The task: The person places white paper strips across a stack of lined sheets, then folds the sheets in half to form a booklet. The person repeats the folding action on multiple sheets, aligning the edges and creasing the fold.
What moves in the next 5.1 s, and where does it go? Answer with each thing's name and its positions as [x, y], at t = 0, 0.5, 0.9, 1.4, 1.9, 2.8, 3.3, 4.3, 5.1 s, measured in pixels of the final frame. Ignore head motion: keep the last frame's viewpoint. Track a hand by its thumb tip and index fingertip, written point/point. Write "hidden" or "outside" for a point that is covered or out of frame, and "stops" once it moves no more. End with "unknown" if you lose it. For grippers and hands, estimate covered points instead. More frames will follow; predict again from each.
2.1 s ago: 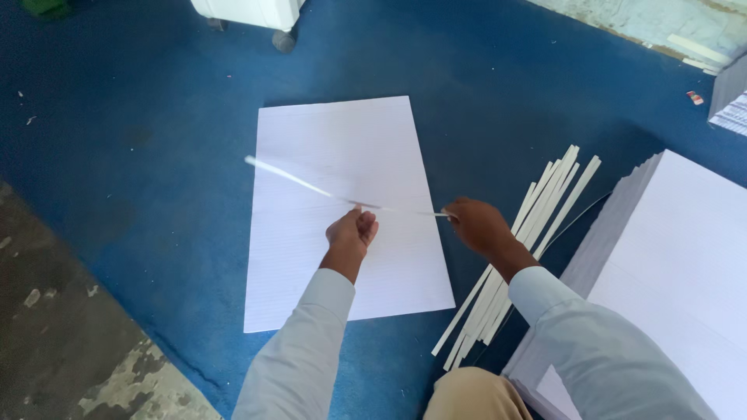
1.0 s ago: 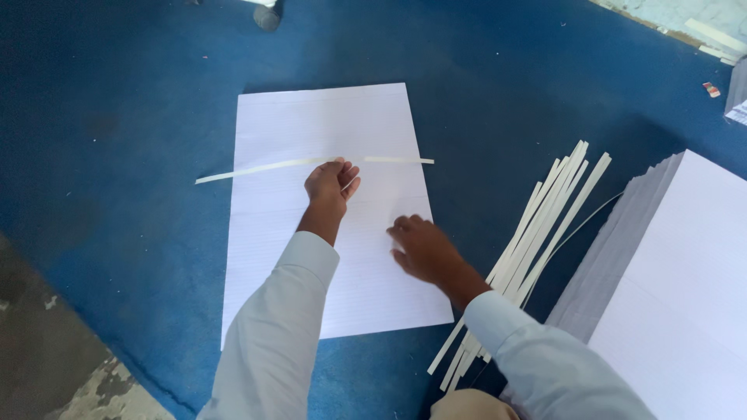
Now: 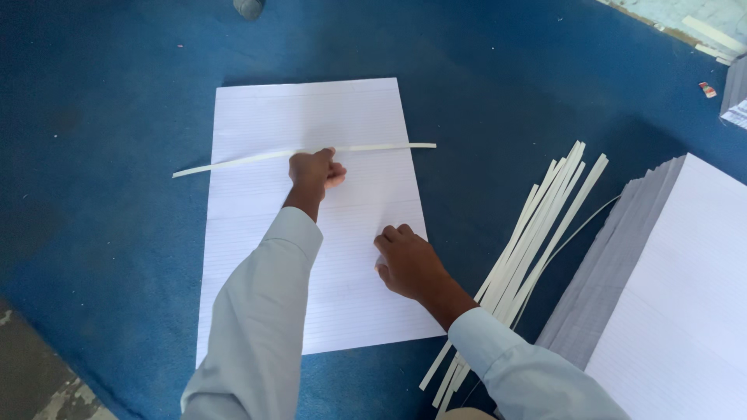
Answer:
thin white paper strip: hidden hidden hidden hidden hidden hidden hidden [391, 286] [338, 297]
left hand: [331, 151]/[330, 159] [322, 167]/[307, 166] [335, 167]/[315, 156] [339, 168]/[317, 146] [354, 185]/[338, 162] [494, 306]/[479, 300] [483, 294]/[478, 291] [299, 288]/[297, 282] [223, 302]/[223, 302]
right hand: [380, 268]/[379, 242] [381, 267]/[381, 242] [380, 269]/[380, 244] [380, 269]/[380, 245] [381, 262]/[383, 249] [496, 262]/[497, 265] [489, 271]/[495, 269] [465, 278]/[464, 270] [458, 270]/[451, 261]

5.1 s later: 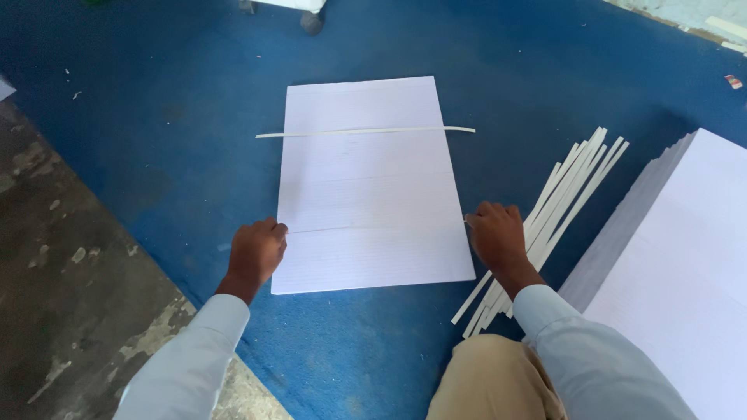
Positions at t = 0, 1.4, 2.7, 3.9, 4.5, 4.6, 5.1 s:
thin white paper strip: [373, 225] [375, 225] [360, 216] stops
left hand: [282, 235]/[282, 235] [305, 237]/[310, 226] [582, 284]/[581, 249] outside outside outside outside
right hand: [476, 224]/[470, 218] [480, 228]/[474, 213] [713, 326]/[719, 307] outside outside outside outside

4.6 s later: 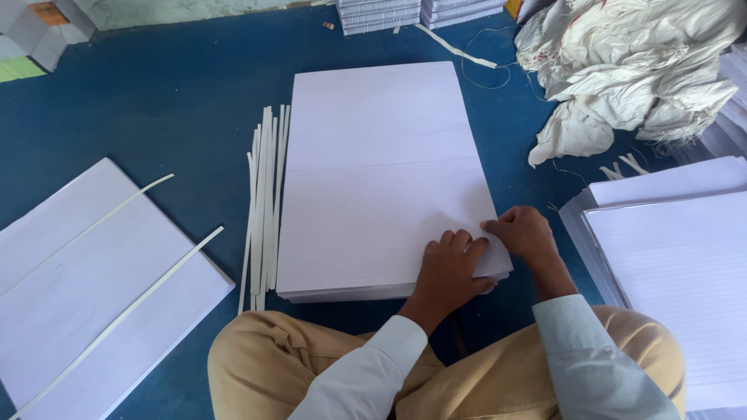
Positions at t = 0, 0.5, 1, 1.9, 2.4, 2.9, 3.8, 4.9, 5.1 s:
left hand: [494, 286]/[483, 245] [495, 287]/[481, 246] [497, 288]/[481, 245] [504, 260]/[476, 233] [473, 228]/[468, 238] [462, 222]/[466, 231] [468, 230]/[471, 238] [467, 240]/[465, 235] [473, 239]/[469, 235]
right hand: [483, 226]/[502, 229] [481, 222]/[502, 231] [479, 222]/[501, 232] [516, 184]/[494, 213] [513, 179]/[497, 216] [508, 186]/[508, 212] [496, 206]/[488, 239] [492, 246]/[492, 268] [494, 247]/[493, 272]

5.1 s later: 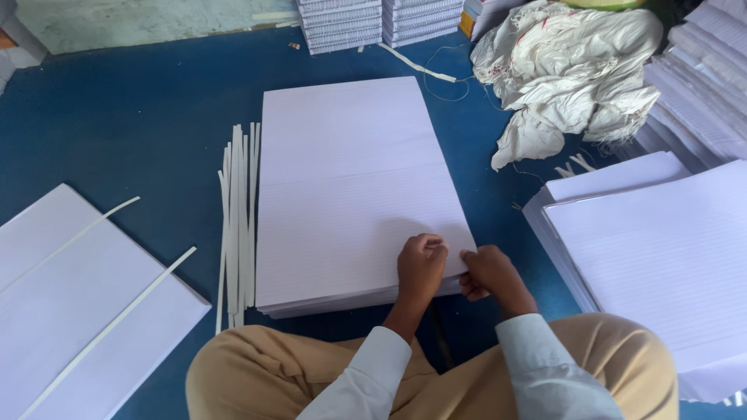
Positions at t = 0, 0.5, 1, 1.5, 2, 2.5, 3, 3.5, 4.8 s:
batch of large lined paper sheets: [354, 176] [372, 177] [353, 180] [349, 177] stops
left hand: [444, 243]/[440, 240] [453, 241]/[449, 242] [442, 217]/[443, 226] [428, 190]/[427, 189] [404, 179]/[422, 186] [367, 179]/[394, 175] [356, 165]/[379, 165] [341, 155]/[367, 158] [356, 155]/[375, 160]
right hand: [464, 250]/[464, 274] [471, 247]/[469, 264] [469, 254]/[473, 281] [465, 253]/[478, 280] [431, 251]/[440, 257] [429, 271]/[446, 275] [432, 277]/[450, 280] [437, 285]/[452, 284] [438, 283]/[449, 283]

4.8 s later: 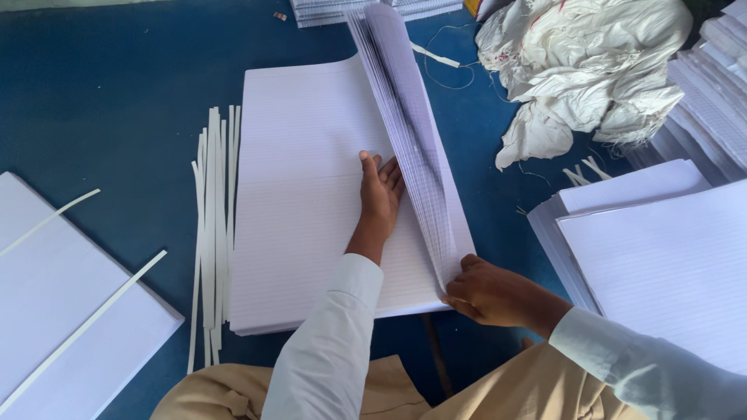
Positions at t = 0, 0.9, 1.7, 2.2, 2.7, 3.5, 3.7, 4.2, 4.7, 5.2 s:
left hand: [361, 155]/[378, 158] [417, 169]/[388, 153] [406, 174]/[383, 141] [421, 169]/[407, 156] [415, 169]/[404, 149] [422, 168]/[409, 153] [420, 171]/[410, 154] [411, 169]/[413, 149] [424, 171]/[412, 152] [412, 173]/[396, 136]

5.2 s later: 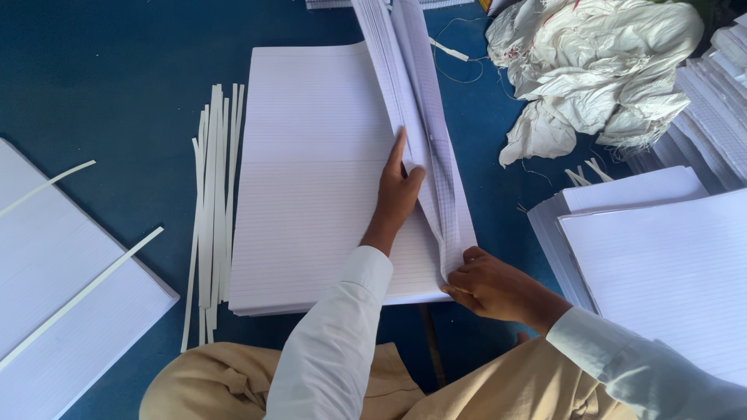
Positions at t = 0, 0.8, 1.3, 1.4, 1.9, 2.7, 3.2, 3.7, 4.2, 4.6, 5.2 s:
left hand: [421, 166]/[407, 128] [435, 164]/[427, 150] [422, 168]/[424, 143] [422, 166]/[429, 149] [438, 167]/[427, 150] [436, 163]/[429, 149] [436, 168]/[427, 150] [426, 167]/[429, 149] [441, 169]/[428, 149] [434, 170]/[426, 144] [442, 169]/[428, 150]

